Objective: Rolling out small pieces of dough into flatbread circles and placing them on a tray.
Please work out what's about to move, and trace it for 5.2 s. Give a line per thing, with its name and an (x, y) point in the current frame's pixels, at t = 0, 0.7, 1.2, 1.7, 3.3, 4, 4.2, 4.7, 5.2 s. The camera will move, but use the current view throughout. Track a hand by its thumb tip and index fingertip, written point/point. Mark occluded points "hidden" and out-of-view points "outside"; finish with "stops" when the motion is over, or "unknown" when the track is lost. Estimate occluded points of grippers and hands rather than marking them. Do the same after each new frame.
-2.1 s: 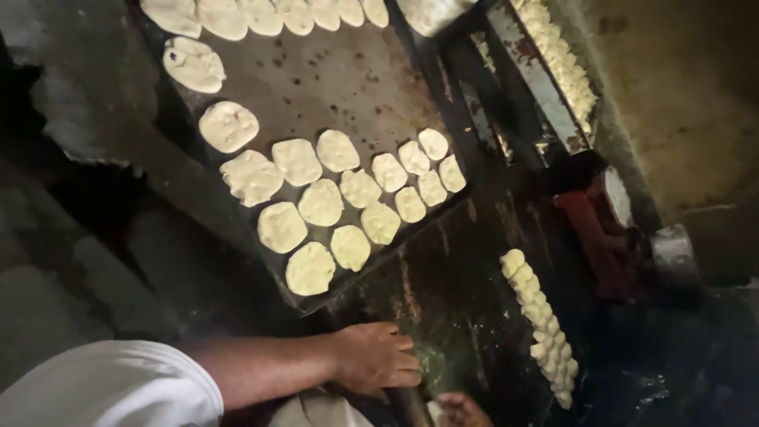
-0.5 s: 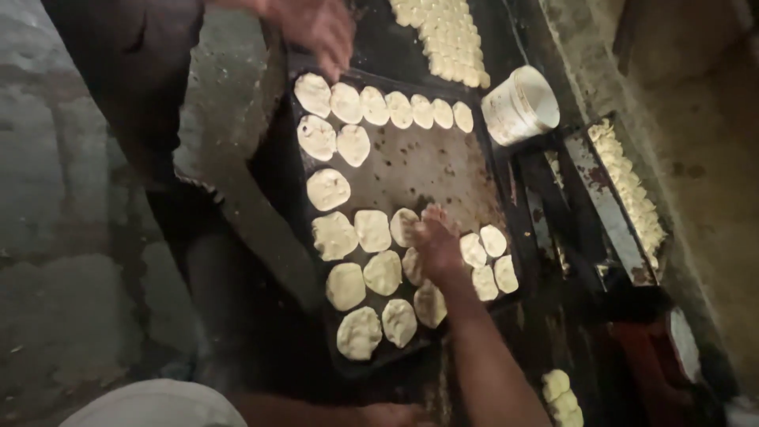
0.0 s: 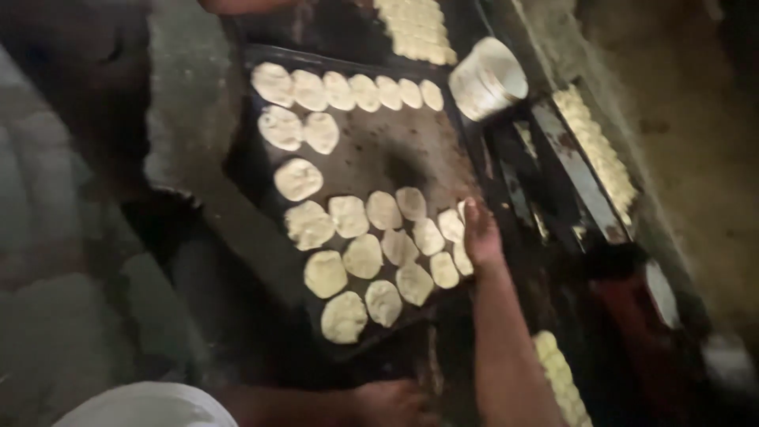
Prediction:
wooden rolling pin: hidden outside (467, 391) (474, 388) outside hidden hidden hidden hidden
piece of dough: hidden outside outside outside (488, 286) (436, 186) (440, 182) (446, 180) (446, 180)
left hand: outside/(426, 422) outside/(439, 408) (441, 397)/(454, 364) (435, 384)/(446, 361) (434, 414)/(459, 403) (426, 396)/(441, 388) (425, 395)/(439, 387) (424, 408)/(443, 399) (418, 409)/(436, 401)
right hand: (466, 208)/(470, 203) outside outside outside (533, 280)/(518, 264) (452, 165)/(458, 146) (440, 170)/(444, 155) (447, 187)/(452, 171) (506, 257)/(496, 251)

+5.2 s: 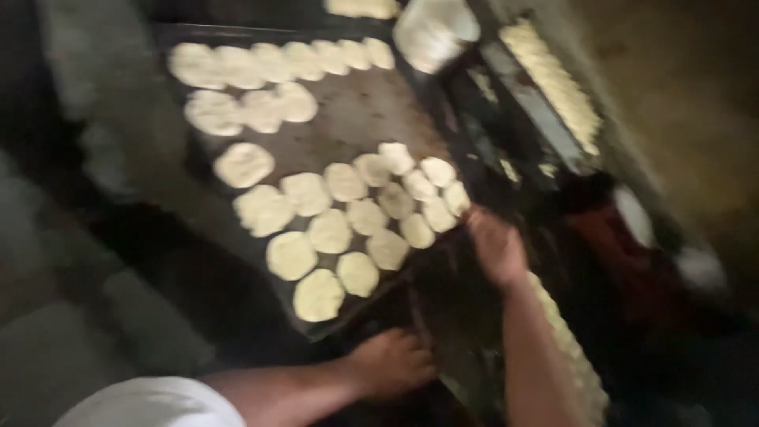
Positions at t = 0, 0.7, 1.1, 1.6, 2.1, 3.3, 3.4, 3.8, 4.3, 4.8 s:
wooden rolling pin: hidden (458, 380) (463, 362) (464, 378) outside hidden hidden (454, 401) (461, 384) (462, 336)
piece of dough: hidden (594, 385) (477, 417) (474, 423) (474, 423) (444, 124) (429, 134) stops
piece of dough: hidden hidden hidden hidden hidden hidden hidden hidden (597, 404) (463, 418)
left hand: (411, 387)/(428, 375) (428, 386)/(443, 348) (430, 361)/(442, 333) (428, 372)/(441, 349) (437, 419)/(460, 391) (415, 398)/(442, 371) (412, 392)/(437, 370) (417, 392)/(436, 370) (424, 382)/(447, 349) (433, 354)/(436, 320)
right hand: (472, 221)/(463, 217) (587, 393)/(594, 378) outside/(507, 399) outside outside (444, 137)/(439, 130) (433, 147)/(429, 140) (501, 301)/(492, 289) (588, 407)/(595, 393) outside/(494, 406)

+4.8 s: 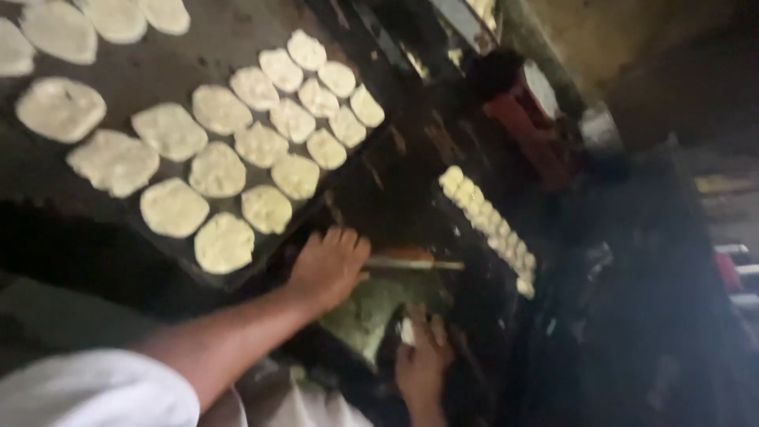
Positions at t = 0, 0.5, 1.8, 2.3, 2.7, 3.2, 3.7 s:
wooden rolling pin: (391, 257) (385, 267) (398, 359) (397, 341) (397, 326) (397, 309) (401, 292)
piece of dough: (408, 331) (404, 331) (459, 322) (195, 83) (147, 81) stops
left hand: (366, 282)/(362, 249) (363, 284)/(364, 250) (362, 352)/(381, 327) (389, 310)/(404, 289) (381, 324)/(394, 298) (363, 321)/(377, 284) (365, 304)/(379, 264)
right hand: (430, 341)/(435, 313) (434, 363)/(429, 345) (475, 310)/(472, 302) (203, 94)/(200, 78) (329, 112)/(311, 100) (483, 290)/(478, 286) (533, 289)/(543, 284)

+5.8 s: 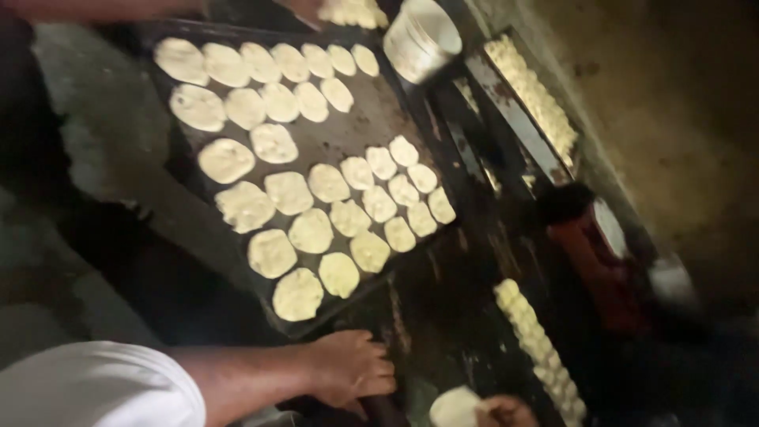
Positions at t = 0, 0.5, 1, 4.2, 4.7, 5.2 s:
wooden rolling pin: (382, 410) hidden hidden hidden hidden (379, 321)
piece of dough: hidden (341, 129) (264, 114) stops
left hand: (359, 415)/(388, 386) (393, 384)/(410, 368) (381, 387)/(395, 373) unknown

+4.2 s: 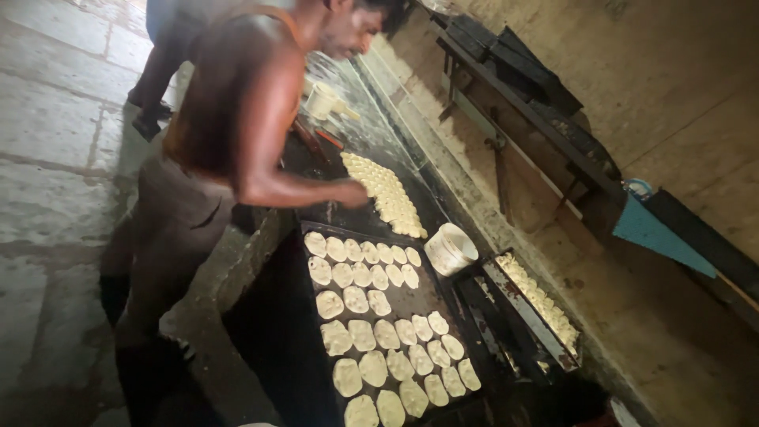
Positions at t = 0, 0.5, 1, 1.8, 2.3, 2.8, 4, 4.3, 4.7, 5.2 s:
piece of dough: hidden hidden outside outside outside outside (387, 272) stops
left hand: (319, 129)/(298, 56) (347, 260)/(346, 217) outside outside outside outside outside outside outside outside

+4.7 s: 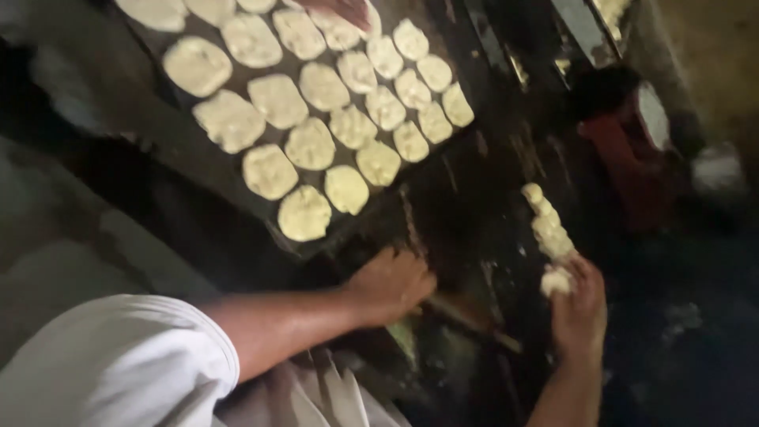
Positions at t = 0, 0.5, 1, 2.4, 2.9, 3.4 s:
wooden rolling pin: (448, 311) (469, 290) (465, 349) hidden hidden (497, 378)
piece of dough: (555, 281) (459, 358) (447, 373) outside (422, 24) (422, 24)
left hand: (415, 298)/(421, 285) (440, 297)/(447, 268) (471, 345)/(472, 313) (423, 296)/(436, 284) (425, 317)/(436, 307) (525, 354)/(541, 321)
right hand: (563, 286)/(572, 257) (435, 378)/(460, 347) (519, 387)/(519, 380) outside (472, 316)/(473, 308) outside/(474, 425)

